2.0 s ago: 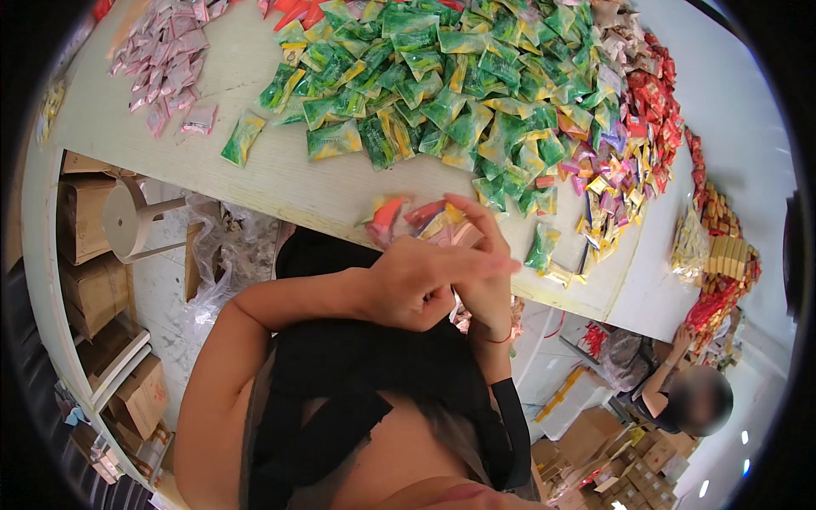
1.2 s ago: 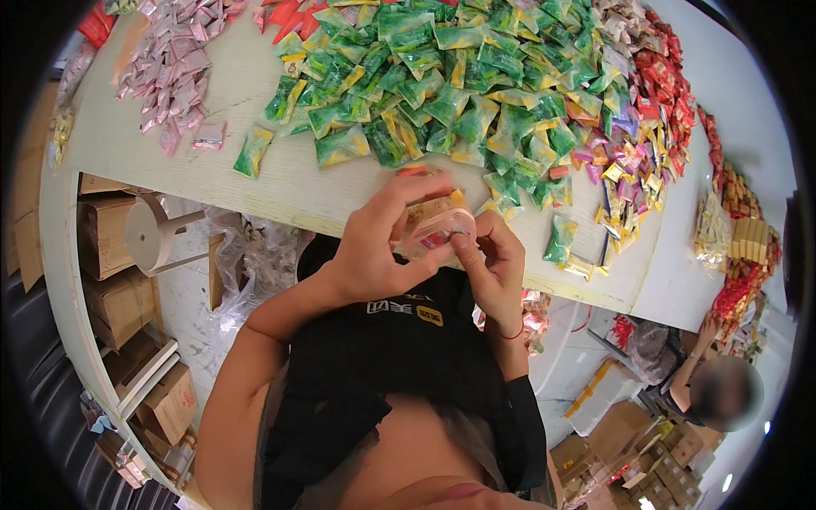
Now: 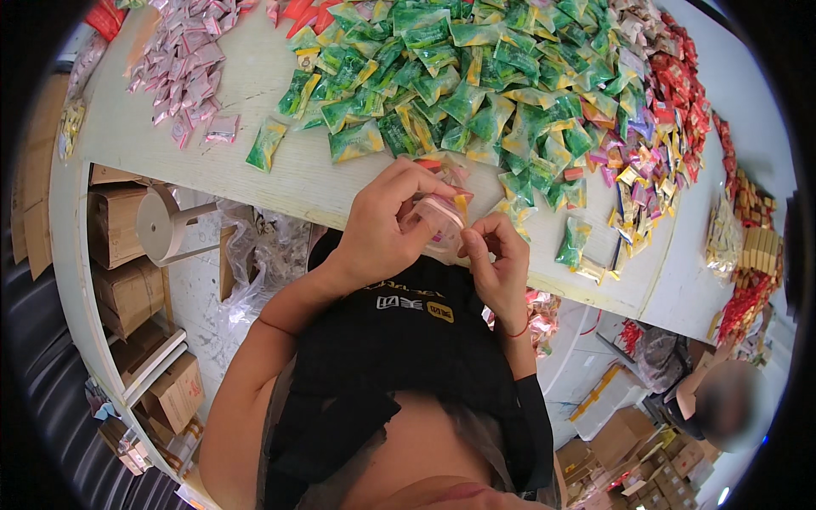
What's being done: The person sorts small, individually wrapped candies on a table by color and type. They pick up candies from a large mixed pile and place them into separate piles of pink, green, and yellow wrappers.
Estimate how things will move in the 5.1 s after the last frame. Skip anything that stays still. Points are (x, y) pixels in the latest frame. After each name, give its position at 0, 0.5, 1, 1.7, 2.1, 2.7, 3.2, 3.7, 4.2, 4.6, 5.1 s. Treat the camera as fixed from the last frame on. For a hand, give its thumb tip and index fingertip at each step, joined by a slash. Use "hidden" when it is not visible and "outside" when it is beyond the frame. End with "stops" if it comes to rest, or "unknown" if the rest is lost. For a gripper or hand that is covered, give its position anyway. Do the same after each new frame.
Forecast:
sheer drawstring pouch of candies: (442, 210) (446, 197) (447, 191) (591, 275) hidden hidden hidden hidden hidden hidden hidden
sheer peach drawstring pouch: hidden hidden hidden hidden hidden (579, 19) outside outside (167, 5) (140, 22) (157, 10)
handful of pink, red and green candies: hidden hidden hidden hidden hidden hidden hidden hidden outside outside (283, 1)
left hand: (435, 216)/(445, 194) (448, 212)/(452, 196) (434, 230)/(425, 224) (578, 179)/(531, 210) outside outside outside (155, 23)/(153, 21) (155, 24)/(154, 23) (130, 46)/(133, 45) (136, 42)/(140, 41)
right hand: (458, 238)/(467, 232) (465, 263)/(465, 274) (503, 221)/(485, 226) (635, 361)/(628, 359) (589, 337)/(580, 345) (643, 145)/(604, 99) outside outside outside (245, 19)/(242, 9) (280, 15)/(289, 6)

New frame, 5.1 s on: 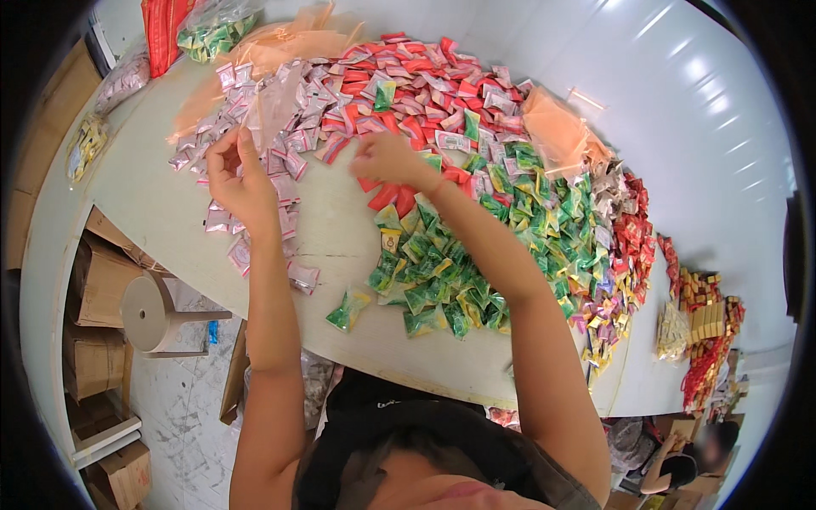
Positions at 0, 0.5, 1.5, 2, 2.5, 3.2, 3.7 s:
sheer peach drawstring pouch: (274, 108) (304, 108) (507, 275) (503, 321) (497, 325) (499, 331) (509, 333)
handful of pink, red and green candies: (362, 156) (462, 143) (514, 362) (516, 382) (506, 384) (521, 389) (528, 383)
left hand: (243, 132)/(243, 132) (269, 125)/(265, 124) (466, 315)/(498, 302) (488, 369)/(531, 352) (489, 367)/(524, 348) (493, 378)/(526, 357) (493, 379)/(529, 351)
right hand: (358, 171)/(364, 162) (460, 148)/(465, 129) (492, 361)/(515, 349) (498, 381)/(517, 355) (495, 383)/(511, 346) (508, 378)/(517, 349) (536, 370)/(544, 358)

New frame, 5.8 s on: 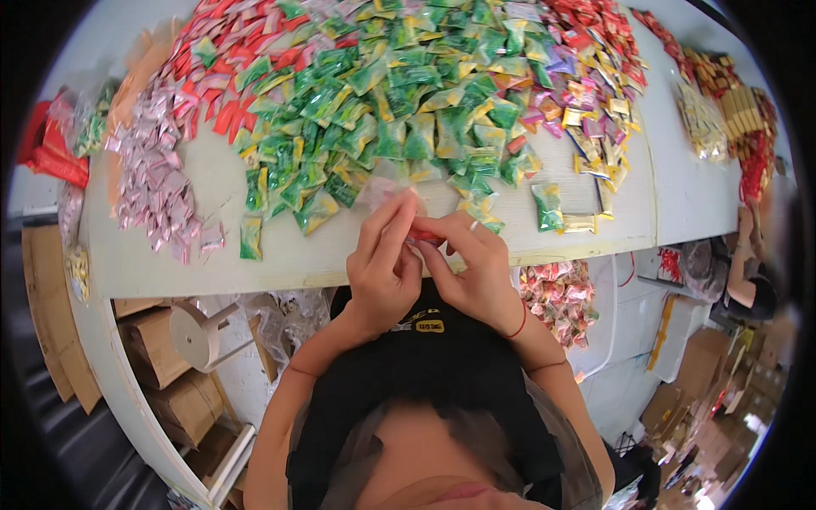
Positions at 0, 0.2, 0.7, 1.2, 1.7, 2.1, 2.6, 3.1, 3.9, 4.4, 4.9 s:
sheer peach drawstring pouch: (389, 195) (423, 191) (391, 186) (423, 99) (414, 108) (411, 103) (410, 108) (423, 103) (446, 150) (459, 180) (459, 172)
handful of mixed wrapped candies: hidden hidden hidden hidden hidden outside (569, 34) (617, 107) (488, 224) (530, 220) (520, 232)
left hand: (408, 241)/(416, 196) (424, 260)/(453, 223) (380, 235)/(369, 183) (420, 139)/(401, 84) (413, 152)/(396, 93) (403, 154)/(382, 91) (411, 149)/(390, 89) (412, 151)/(414, 99) (448, 227)/(476, 170) (458, 233)/(480, 170) (466, 215)/(474, 163)
right hand: (421, 248)/(421, 221) (419, 218)/(445, 196) (523, 117)/(524, 99) (522, 108)/(508, 78) outside outside (559, 37)/(579, 40) (612, 113)/(624, 103) (474, 233)/(470, 184) (490, 208)/(514, 195) (469, 213)/(492, 207)

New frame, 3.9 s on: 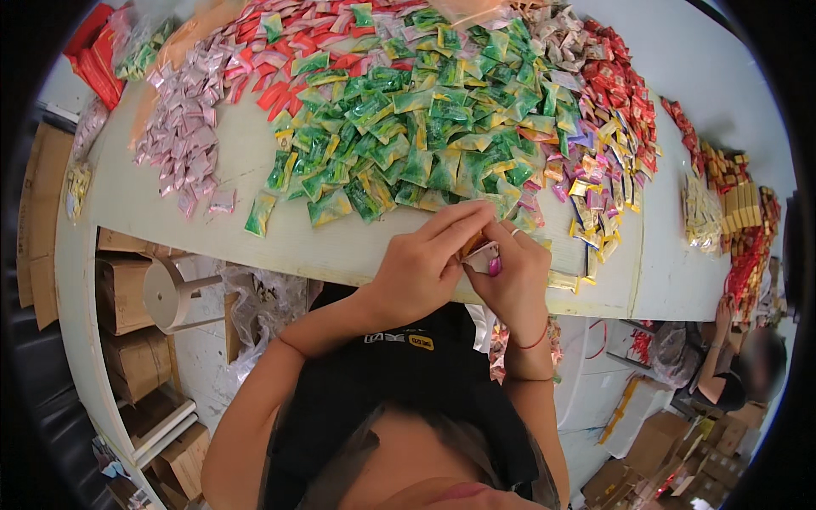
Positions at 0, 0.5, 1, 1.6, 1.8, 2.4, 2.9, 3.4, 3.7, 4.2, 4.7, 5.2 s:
sheer peach drawstring pouch: (465, 183) (469, 212) (471, 206) (443, 234) (436, 235) (403, 224) (392, 236) (396, 217) (357, 210) (391, 218) (417, 243) (383, 239)
handful of mixed wrapped candies: (483, 258) (522, 261) (510, 270) (515, 257) (487, 242) (465, 140) (401, 230) (421, 229) (432, 229) (451, 229) (423, 246) hidden
left hand: (449, 251)/(487, 206) (456, 259)/(490, 207) (466, 245)/(486, 201) (421, 253)/(431, 202) (408, 251)/(394, 208) (375, 222)/(372, 218) (381, 214)/(382, 214) (386, 217)/(387, 216) (401, 231)/(396, 231) (434, 267)/(424, 260) (402, 236)/(394, 235) (428, 277)/(426, 268)
right hand: (469, 264)/(477, 218) (489, 243)/(512, 237) (470, 243)/(491, 242) (510, 243)/(528, 220) (477, 244)/(496, 219) (440, 146)/(461, 124) (417, 249)/(401, 225) (438, 241)/(422, 221) (421, 243)/(415, 232) (431, 229)/(444, 220) (428, 257)/(439, 223) (428, 254)/(432, 247)

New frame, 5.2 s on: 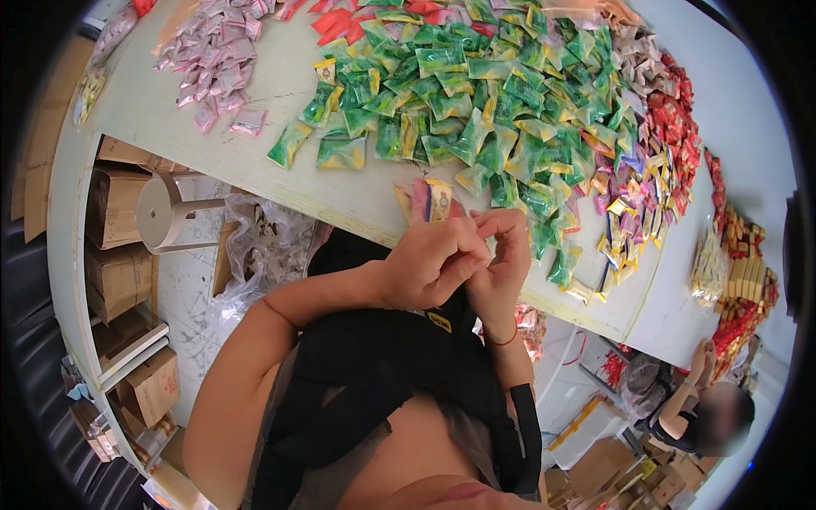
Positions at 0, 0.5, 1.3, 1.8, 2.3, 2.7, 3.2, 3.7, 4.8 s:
sheer peach drawstring pouch: (431, 204) (473, 238) (482, 231) (477, 222) (469, 227) (455, 237) (456, 238) (486, 238) hidden
left hand: (473, 257)/(473, 247) (461, 237)/(458, 225) (462, 224)/(456, 209) (473, 265)/(469, 251) (455, 233)/(444, 219) (434, 238)/(424, 224) (414, 236)/(414, 224) (385, 179)/(364, 206) (572, 35)/(549, 24)
right hand: (473, 231)/(480, 225) (454, 251)/(467, 194) (467, 254)/(486, 193) (459, 235)/(490, 192) (510, 236)/(512, 219) (489, 213)/(482, 234) (518, 221)/(505, 244) (605, 258)/(591, 276) (612, 302)/(624, 290)

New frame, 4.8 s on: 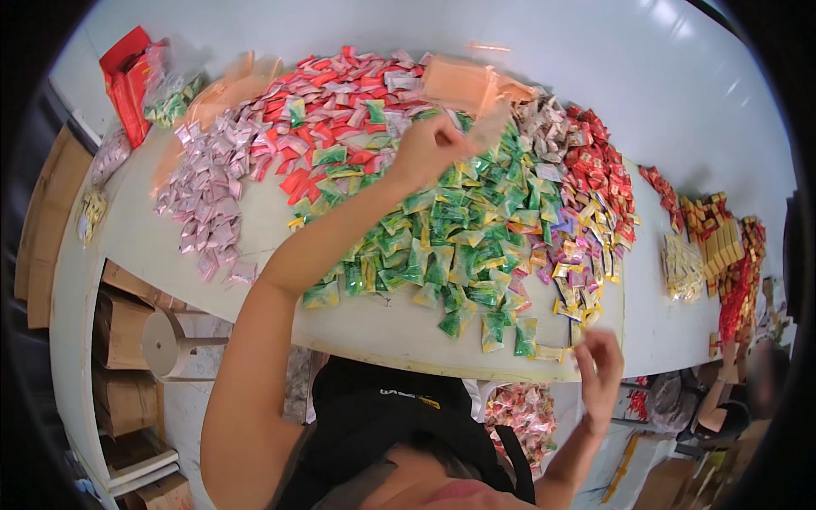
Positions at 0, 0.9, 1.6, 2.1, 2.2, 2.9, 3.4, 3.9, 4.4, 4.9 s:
empty sheer peach pouch: (486, 127) (165, 118) (175, 108) (176, 110) (179, 108) (184, 102) (207, 89) (304, 95) (355, 200) (414, 307)
handful of red and pink candies: hidden hidden (314, 113) (312, 110) (316, 133) (376, 113) (421, 101) (408, 87) (417, 252) (458, 335)
left hand: (473, 150)/(454, 148) (147, 142)/(143, 137) (155, 136)/(153, 131) (155, 135)/(153, 131) (158, 132)/(156, 128) (161, 135)/(157, 131) (177, 123)/(174, 117) (292, 109)/(293, 105) (401, 228)/(410, 219) (413, 331)/(412, 323)
right hand: (576, 350)/(583, 336) (333, 127)/(339, 118) (306, 107)/(306, 109) (303, 123)/(301, 124) (312, 142)/(309, 142) (255, 152)/(250, 147) (399, 115)/(413, 106) (393, 98)/(402, 97) (411, 250)/(410, 232) (431, 335)/(445, 316)

